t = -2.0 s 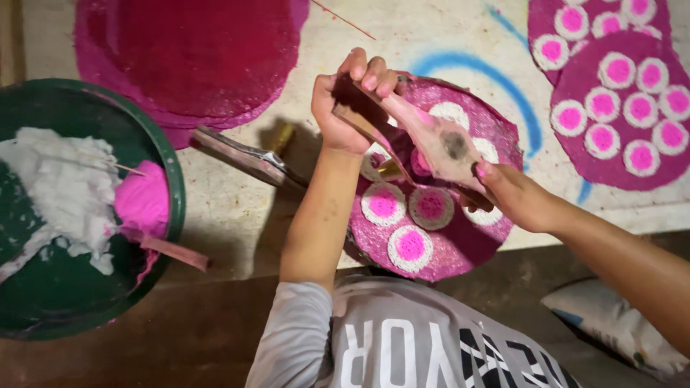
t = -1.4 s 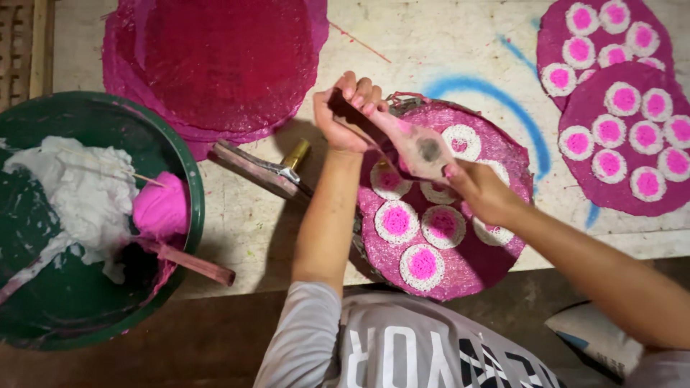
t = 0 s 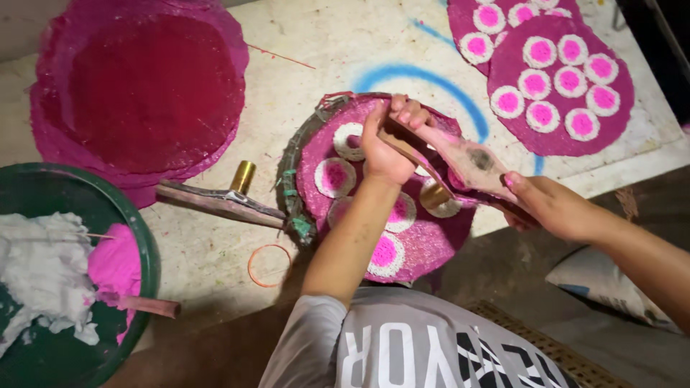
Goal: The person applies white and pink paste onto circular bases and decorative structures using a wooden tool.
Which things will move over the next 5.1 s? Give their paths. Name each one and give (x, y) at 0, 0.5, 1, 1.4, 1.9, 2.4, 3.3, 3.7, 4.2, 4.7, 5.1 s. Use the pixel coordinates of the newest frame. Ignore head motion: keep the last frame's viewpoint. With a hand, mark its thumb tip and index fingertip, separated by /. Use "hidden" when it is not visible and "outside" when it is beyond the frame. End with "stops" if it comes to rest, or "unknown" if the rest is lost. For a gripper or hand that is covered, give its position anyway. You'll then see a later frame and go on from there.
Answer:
wooden press with brass nozzle, stained pink: (464, 172) (478, 172) (454, 130) (453, 124) (418, 99) (393, 105) (364, 113) (362, 105) (428, 112) (279, 284) (233, 269)
left hand: (378, 100)/(395, 111) (405, 113)/(421, 125) (381, 68)/(396, 80) (380, 71)/(394, 83) (341, 38)/(354, 51) (317, 53)/(332, 64) (283, 72)/(296, 82) (301, 92)/(337, 107) (346, 233)/(336, 199) (296, 298)/(278, 292) (251, 287)/(234, 284)
right hand: (508, 177)/(509, 218) (518, 183)/(519, 209) (494, 142)/(493, 158) (489, 135)/(489, 144) (455, 107)/(456, 119) (421, 114)/(426, 124) (392, 125)/(400, 123) (399, 117)/(403, 130) (467, 151)/(443, 153) (418, 271)/(398, 254) (482, 210)/(470, 203)

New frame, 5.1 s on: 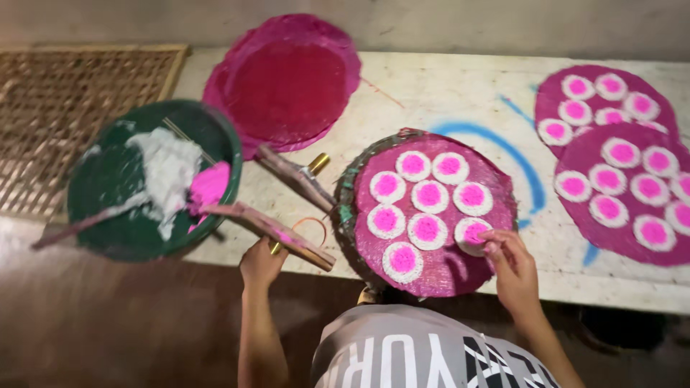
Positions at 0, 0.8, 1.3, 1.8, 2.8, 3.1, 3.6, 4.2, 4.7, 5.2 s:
wooden press with brass nozzle, stained pink: (278, 236) (270, 230) (270, 230) (270, 230) (270, 230) (270, 230) (270, 230) (297, 211) (373, 314) (457, 328)
round magenta mesh sheet with nine pink and white discs: (433, 213) (424, 221) (423, 221) (417, 224) (531, 118) (536, 96) stops
left hand: (284, 250)/(274, 244) (352, 199)/(349, 187) (357, 198)/(351, 194) (371, 184)/(369, 182) (489, 82)/(473, 72) (469, 99)/(456, 90) (312, 233)/(296, 227) (300, 234)/(282, 216) (328, 249)/(332, 202) (338, 260)/(350, 221)
right hand: (490, 247)/(482, 239) (492, 190)/(496, 184) (491, 190)/(498, 187) (496, 188)/(495, 184) (635, 65)/(639, 59) (592, 78)/(589, 70) (503, 173)/(497, 167) (314, 230)/(317, 206) (432, 318)/(414, 269) (559, 380)/(563, 360)

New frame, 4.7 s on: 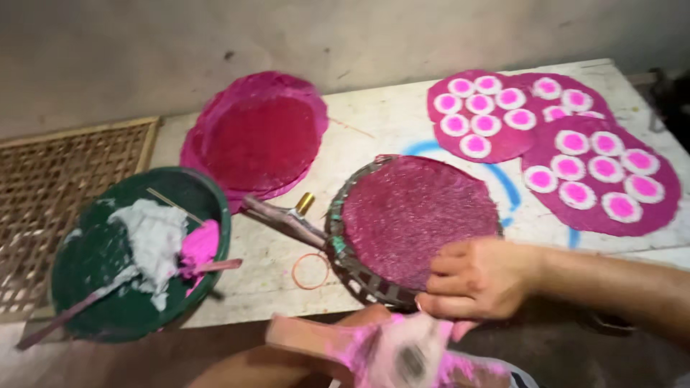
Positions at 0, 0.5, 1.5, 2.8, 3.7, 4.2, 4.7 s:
wooden press with brass nozzle, stained pink: (394, 350) (478, 344) outside (55, 373) (151, 308) (142, 311) (140, 311)
thin orange ring: (310, 272) (310, 272) (319, 282) (394, 247) stops
wooden spatula coated in pink paste: (213, 266) (213, 266) (213, 266) (172, 291) (193, 283) (195, 242) (222, 269)
left hand: (335, 295)/(329, 247) (347, 304)/(349, 261) outside (85, 369)/(80, 354) (142, 323)/(136, 308) (128, 322)/(117, 308) (131, 316)/(115, 304)
right hand: (452, 340)/(423, 295) (587, 372)/(584, 352) (307, 308)/(296, 294) (205, 298)/(183, 280) (196, 287)/(186, 280) (176, 265)/(178, 264) (207, 285)/(204, 277)

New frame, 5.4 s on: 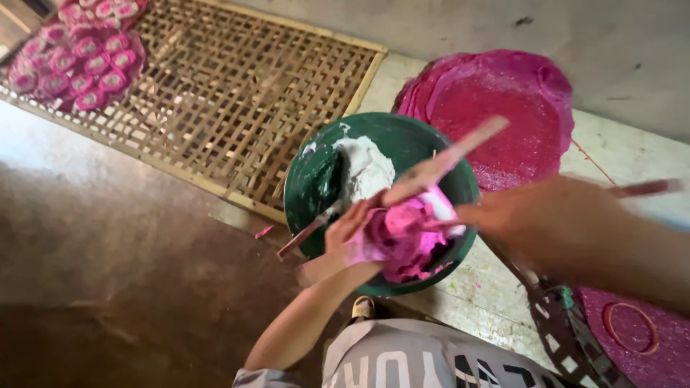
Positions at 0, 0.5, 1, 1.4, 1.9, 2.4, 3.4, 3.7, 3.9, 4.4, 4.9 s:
wooden press with brass nozzle, stained pink: (388, 218) (385, 211) (352, 174) (361, 163) (375, 156) (391, 162) (379, 204) (388, 212) (375, 201) (368, 198) (364, 186)
wooden spatula coated in pink paste: (528, 207) (523, 230) (451, 202) (445, 200) (457, 194) (474, 181) (510, 216) (457, 221) (502, 226) (485, 227) (479, 221)
left hand: (386, 229)/(381, 200) (400, 236)/(385, 197) (333, 176)/(335, 164) (360, 160)/(348, 139) (363, 160)/(342, 124) (372, 177)/(363, 130) (380, 239)/(377, 206) (399, 246)/(393, 216) (388, 241)/(379, 203) (378, 228)/(367, 187) (374, 210)/(361, 179)
right hand: (512, 235)/(463, 220) (510, 257)/(483, 226) (489, 241)/(478, 205) (456, 227)/(442, 204) (472, 213)/(459, 192) (494, 201)/(472, 179) (505, 241)/(472, 221) (428, 246)/(424, 233) (468, 244)/(448, 225) (448, 242)/(428, 219) (445, 232)/(429, 209)

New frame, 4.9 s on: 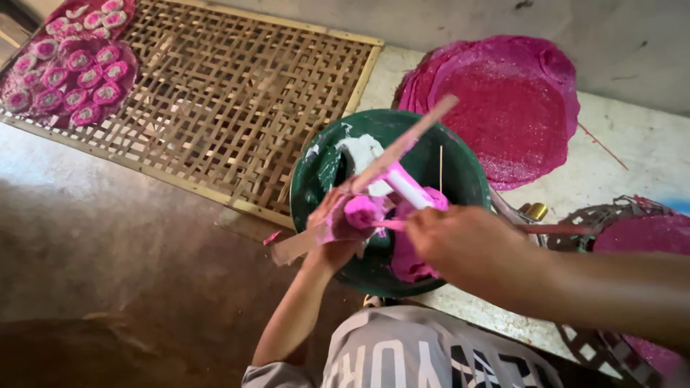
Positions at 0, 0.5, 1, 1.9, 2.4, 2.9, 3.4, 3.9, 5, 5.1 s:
wooden press with brass nozzle, stained pink: (364, 199) (350, 180) (355, 168) outside outside outside outside outside outside outside
thin orange ring: (649, 328) (649, 328) (649, 328) (649, 328) (649, 328) (661, 328) (631, 336) stops
wooden spatula coated in pink paste: (480, 227) (407, 242) (409, 242) (445, 246) stops
left hand: (376, 222)/(362, 193) (366, 193)/(343, 164) (356, 184)/(340, 158) outside outside (643, 311)/(632, 298) (678, 278)/(672, 262) (676, 302)/(680, 275) (598, 256)/(616, 257) (594, 254)/(612, 258)
right hand: (445, 242)/(429, 220) (424, 262)/(409, 231) (425, 264)/(416, 240) outside outside outside outside outside outside outside

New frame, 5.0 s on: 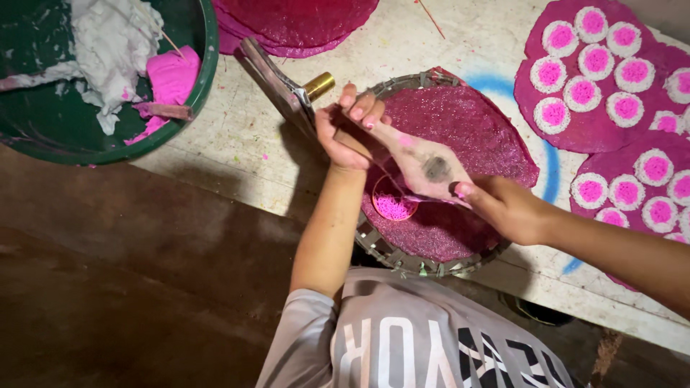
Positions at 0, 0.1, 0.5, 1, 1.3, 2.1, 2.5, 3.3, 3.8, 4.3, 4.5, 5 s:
wooden press with brass nozzle, stained pink: (420, 169) (416, 172) (446, 175) (551, 174) (578, 185) (594, 197) (586, 188) (433, 186) (399, 158) (398, 143) (394, 149) (487, 119)
thin orange ring: (395, 198) (395, 198) (395, 198) (397, 194) (402, 191) (392, 139) (396, 157) (391, 173) (391, 173) (391, 173) (391, 173) (397, 166)
round woven bamboo tray: (433, 175) (433, 175) (433, 175) (433, 175) (433, 175) (435, 173) (437, 160) stops
round dark magenta mesh liner: (447, 172) (447, 172) (447, 172) (447, 172) (447, 172) (444, 171) (444, 148) stops
left hand: (325, 108)/(345, 108) (319, 106)/(337, 108) (351, 118)/(382, 113) (404, 222)/(391, 154) (407, 219)/(396, 159) (362, 143)/(348, 108) (385, 186)/(391, 167) (332, 102)/(384, 89) (296, 104)/(322, 116) (303, 88)/(324, 102) (299, 92)/(320, 106) (398, 160)/(390, 120)
right hand: (459, 187)/(461, 202) (454, 189)/(452, 202) (487, 185)/(498, 222) (607, 224)/(542, 202) (623, 249)/(539, 222) (628, 261)/(546, 225) (625, 251)/(538, 210) (481, 186)/(459, 225) (435, 162)/(464, 204) (430, 154)/(440, 172) (426, 160)/(435, 183) (537, 147)/(525, 186)

